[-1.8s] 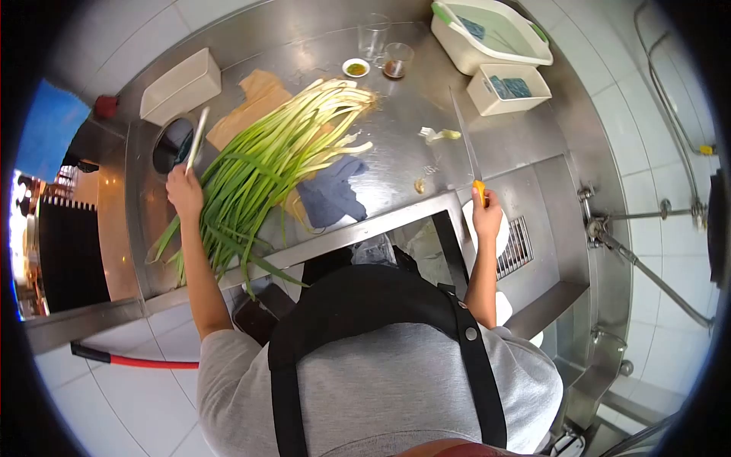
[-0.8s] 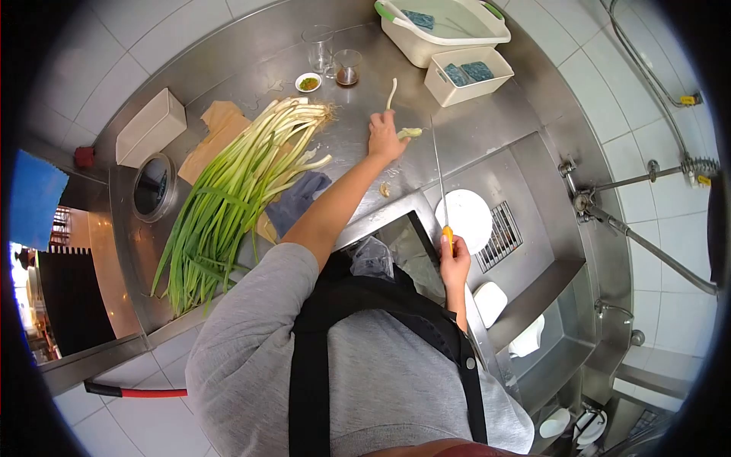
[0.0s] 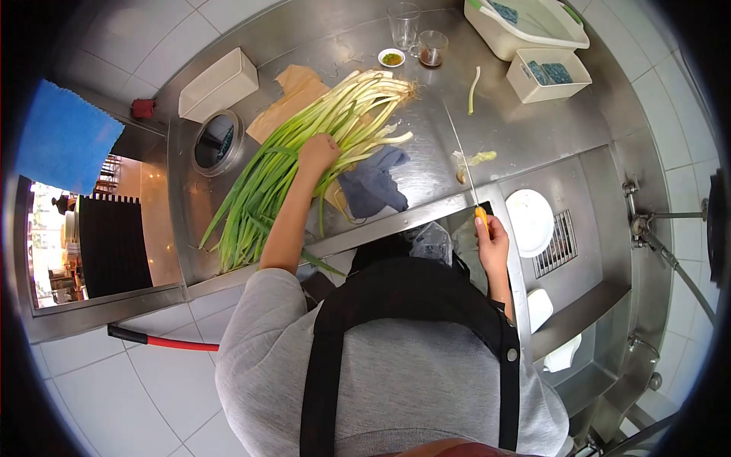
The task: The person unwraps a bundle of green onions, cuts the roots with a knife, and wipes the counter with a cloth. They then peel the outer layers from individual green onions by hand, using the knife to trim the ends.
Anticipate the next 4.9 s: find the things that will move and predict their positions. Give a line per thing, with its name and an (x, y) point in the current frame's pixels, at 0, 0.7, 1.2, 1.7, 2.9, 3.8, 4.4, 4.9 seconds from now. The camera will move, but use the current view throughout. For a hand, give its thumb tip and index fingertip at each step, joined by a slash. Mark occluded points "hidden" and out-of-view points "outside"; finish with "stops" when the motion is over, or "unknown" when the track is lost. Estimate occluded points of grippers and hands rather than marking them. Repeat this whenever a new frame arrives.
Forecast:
knife with orange handle: (469, 181) (482, 188) (510, 162) (486, 148) (249, 227) (260, 201) (266, 200) (270, 205)
blue-grey cloth: (372, 183) (372, 183) (372, 183) (372, 183) (406, 88) (482, 121) (517, 127) (462, 131)
leafy green onion top: (299, 162) (315, 125) (380, 77) (346, 154) (241, 255) (251, 235) (256, 232) (261, 237)
left hand: (335, 152)/(326, 149) (320, 92)/(326, 93) (398, 77)/(397, 76) (367, 162)/(353, 143) (258, 241)/(263, 247) (265, 220)/(270, 223) (269, 219)/(273, 223) (275, 225)/(278, 230)
right hand: (479, 219)/(478, 222) (486, 227)/(487, 230) (517, 180)/(521, 193) (502, 179)/(511, 176) (414, 96)/(416, 74) (499, 138)/(480, 125) (516, 137)/(519, 125) (468, 133)/(455, 115)

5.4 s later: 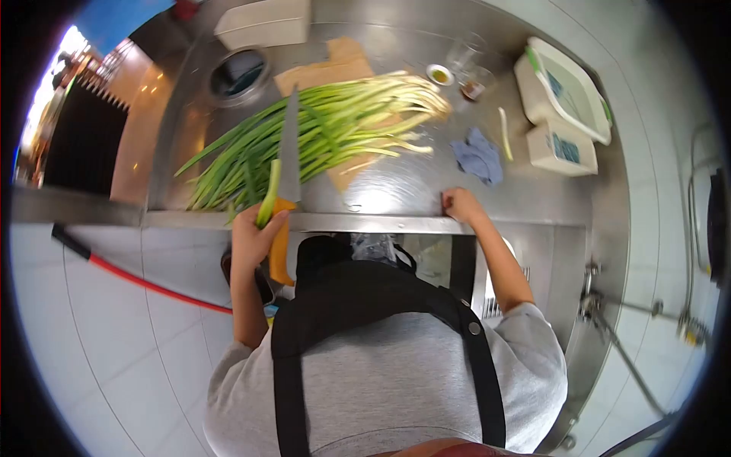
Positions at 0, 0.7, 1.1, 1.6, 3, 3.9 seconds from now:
knife with orange handle: (288, 189) (253, 193) (305, 166) (392, 152) (419, 168) (441, 225)
blue-grey cloth: (477, 157) (477, 157) (459, 158) (475, 168) stops
pale onion peel scraps: (449, 202) (363, 56) hidden hidden hidden hidden
leafy green onion top: (266, 209) (236, 216) (283, 183) (373, 159) (180, 167) (186, 175)
left hand: (281, 212)/(274, 217) (254, 216)/(252, 221) (297, 191)/(291, 193) (387, 167)/(379, 168) (195, 149)/(185, 150) (363, 127)/(362, 118)
right hand: (446, 212)/(446, 204) (361, 64)/(372, 51) (442, 164)/(455, 160) (386, 183)/(377, 182) (408, 219)/(413, 221) (445, 254)/(444, 273)

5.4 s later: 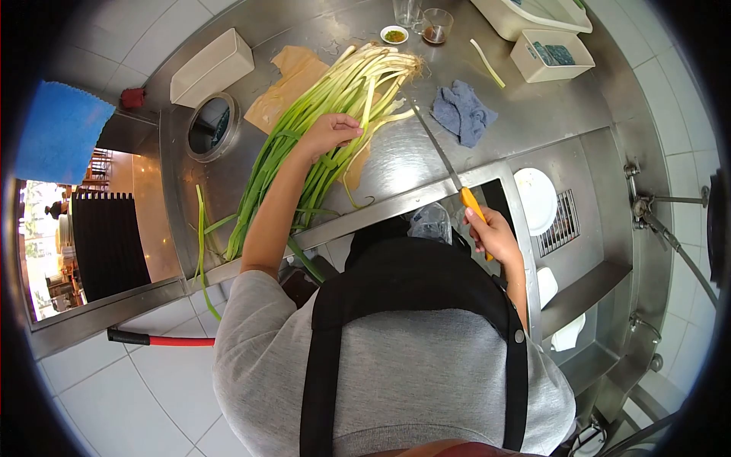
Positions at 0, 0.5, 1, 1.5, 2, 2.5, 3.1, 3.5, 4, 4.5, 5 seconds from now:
knife with orange handle: (453, 177) (449, 183) (467, 171) (482, 164) (449, 183) (444, 183) (441, 180) (440, 178) (449, 158) (442, 157) (473, 154)
slender green onion: (361, 128) (374, 127) (365, 124) (373, 130) (419, 193) (424, 198) (424, 199) (425, 196) (355, 162) (199, 215) (207, 205)
thin curved green onion: (368, 135) (368, 135) (380, 121) (374, 126) stops
left hand: (361, 133)/(360, 131) (376, 129)/(374, 126) (380, 124)/(381, 110) (388, 131)/(390, 115) (428, 191)/(432, 182) (431, 198)/(432, 188) (435, 193)/(436, 185) (435, 193)/(437, 185) (359, 155)/(361, 151) (193, 202)/(191, 202) (305, 123)/(301, 115)
right hand: (467, 209)/(467, 226) (464, 213)/(462, 230) (474, 210)/(468, 227) (482, 212)/(472, 225) (461, 227)/(465, 236) (460, 228)/(467, 238) (455, 225)/(465, 236) (452, 215)/(464, 227) (463, 208)/(463, 227) (456, 200)/(457, 219) (477, 196)/(473, 215)

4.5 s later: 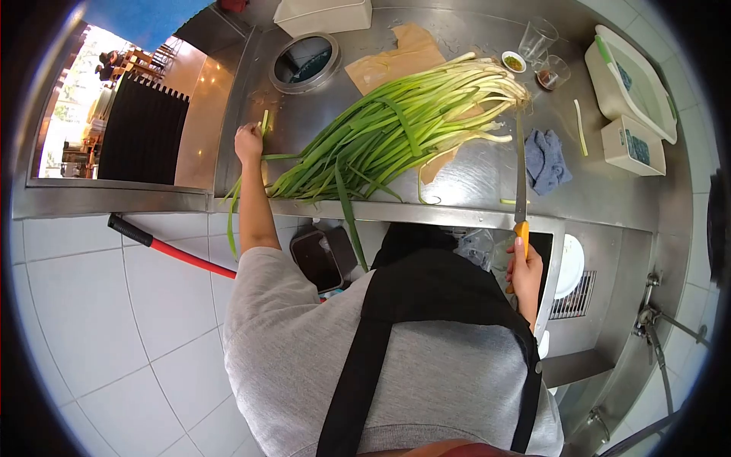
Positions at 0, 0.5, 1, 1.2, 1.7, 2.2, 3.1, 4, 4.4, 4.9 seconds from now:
knife with orange handle: (521, 194) (547, 204) (575, 267) (575, 281) (583, 265) (555, 173) (563, 148) stops
short pale green onion piece: (507, 202) (507, 202) (530, 194) (574, 148) (603, 137) stops
long thick green onion: hidden hidden hidden hidden hidden hidden (433, 128) (421, 116) (387, 122) (409, 183)
thin translucent onion skin: hidden hidden hidden hidden hidden hidden hidden (532, 128) (606, 130) (414, 64)
left hand: (257, 125)/(255, 124) (420, 103)/(420, 94) (528, 192)/(530, 187) (576, 140)/(579, 139) (566, 173)/(569, 167) outside (453, 136)/(446, 126) (441, 124)/(438, 107) (407, 126)/(400, 111) (449, 194)/(443, 180)
right hand: (519, 237)/(510, 254) (538, 243)/(525, 257) (549, 303)/(534, 305) (549, 314)/(534, 315) (561, 298)/(545, 302) (550, 220)/(539, 232) (568, 184)/(581, 180) (544, 110)/(538, 121) (619, 139)/(610, 137) (393, 47)/(398, 45)

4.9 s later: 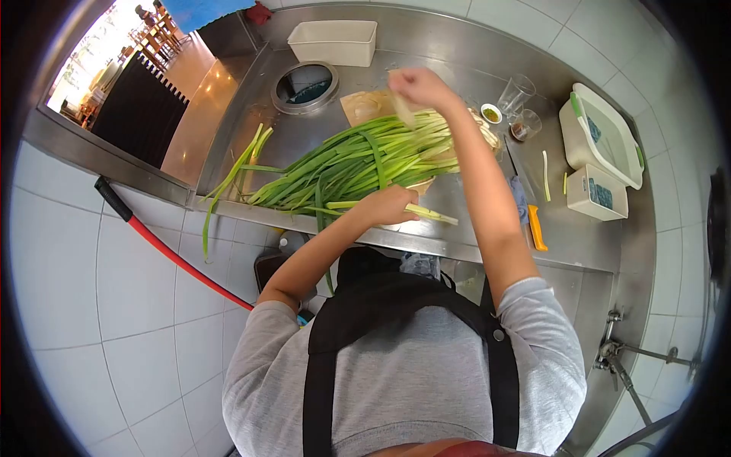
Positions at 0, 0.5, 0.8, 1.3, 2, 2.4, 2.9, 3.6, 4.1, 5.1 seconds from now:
blue-grey cloth: (519, 200) (519, 200) (510, 198) (465, 186) (478, 186) (538, 179) (500, 172) (490, 205) (525, 181) (471, 193)
long thick green onion: (383, 207) (376, 186) (399, 157) (453, 169) (436, 162) (435, 186) (505, 163) (385, 146) (332, 170) (408, 193)
thin translucent onion skin: (402, 105) (344, 72) stops
left hand: (417, 219)/(413, 208) (408, 192)/(399, 186) (431, 159)/(427, 152) (459, 171)/(461, 167) (438, 164)/(433, 163) (436, 188)/(434, 182) (450, 133)/(456, 119) (176, 89)/(195, 97) (369, 99)/(363, 112) (429, 200)/(417, 198)
right hand: (390, 84)/(393, 84) (495, 166)/(512, 163) (512, 196)/(525, 187) (474, 180)/(467, 167) (499, 179)/(486, 167) (559, 170)/(550, 158) (496, 165)/(499, 150) (494, 221)/(502, 190) (528, 183)/(536, 169) (474, 177)/(472, 170)

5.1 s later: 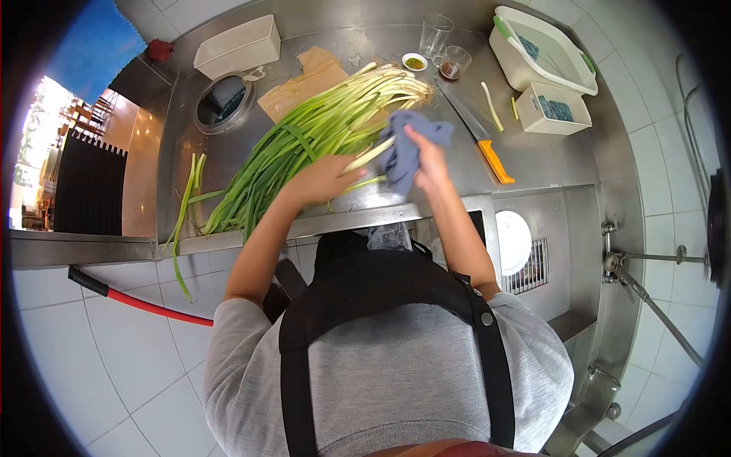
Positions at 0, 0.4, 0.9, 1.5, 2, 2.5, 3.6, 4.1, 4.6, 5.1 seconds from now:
knife with orange handle: (477, 133) (477, 133) (499, 148) (456, 200) (456, 201) (450, 195) (515, 240) (531, 265) (508, 188) (480, 135)
blue-grey cloth: (409, 149) (448, 126) stops
long thick green onion: (337, 171) (307, 167) (379, 182) (399, 203) (404, 206) (394, 191) (200, 194) stops
white green onion stalk piece: hidden hidden hidden hidden hidden (473, 185) (471, 161) (495, 103) stops
thin curved green onion: (361, 184) (361, 184) (361, 184) (361, 184) (361, 184) (361, 184) hidden hidden (374, 179) (362, 144)
left hand: (361, 171)/(350, 172) (316, 170)/(311, 171) (394, 189)/(394, 179) (436, 208)/(436, 200) (445, 207)/(444, 203) (435, 186)/(429, 181) (460, 183)/(453, 173) (504, 131)/(496, 120) (376, 187)/(369, 176) (361, 151)/(356, 144)
right hand: (405, 130)/(402, 125) (459, 112)/(473, 112) (500, 160)/(509, 164) (458, 241)/(460, 245) (459, 244)/(462, 249) (460, 225)/(460, 231) (501, 277)/(492, 280) (517, 292)/(504, 293) (508, 218)/(514, 214) (475, 146)/(494, 141)

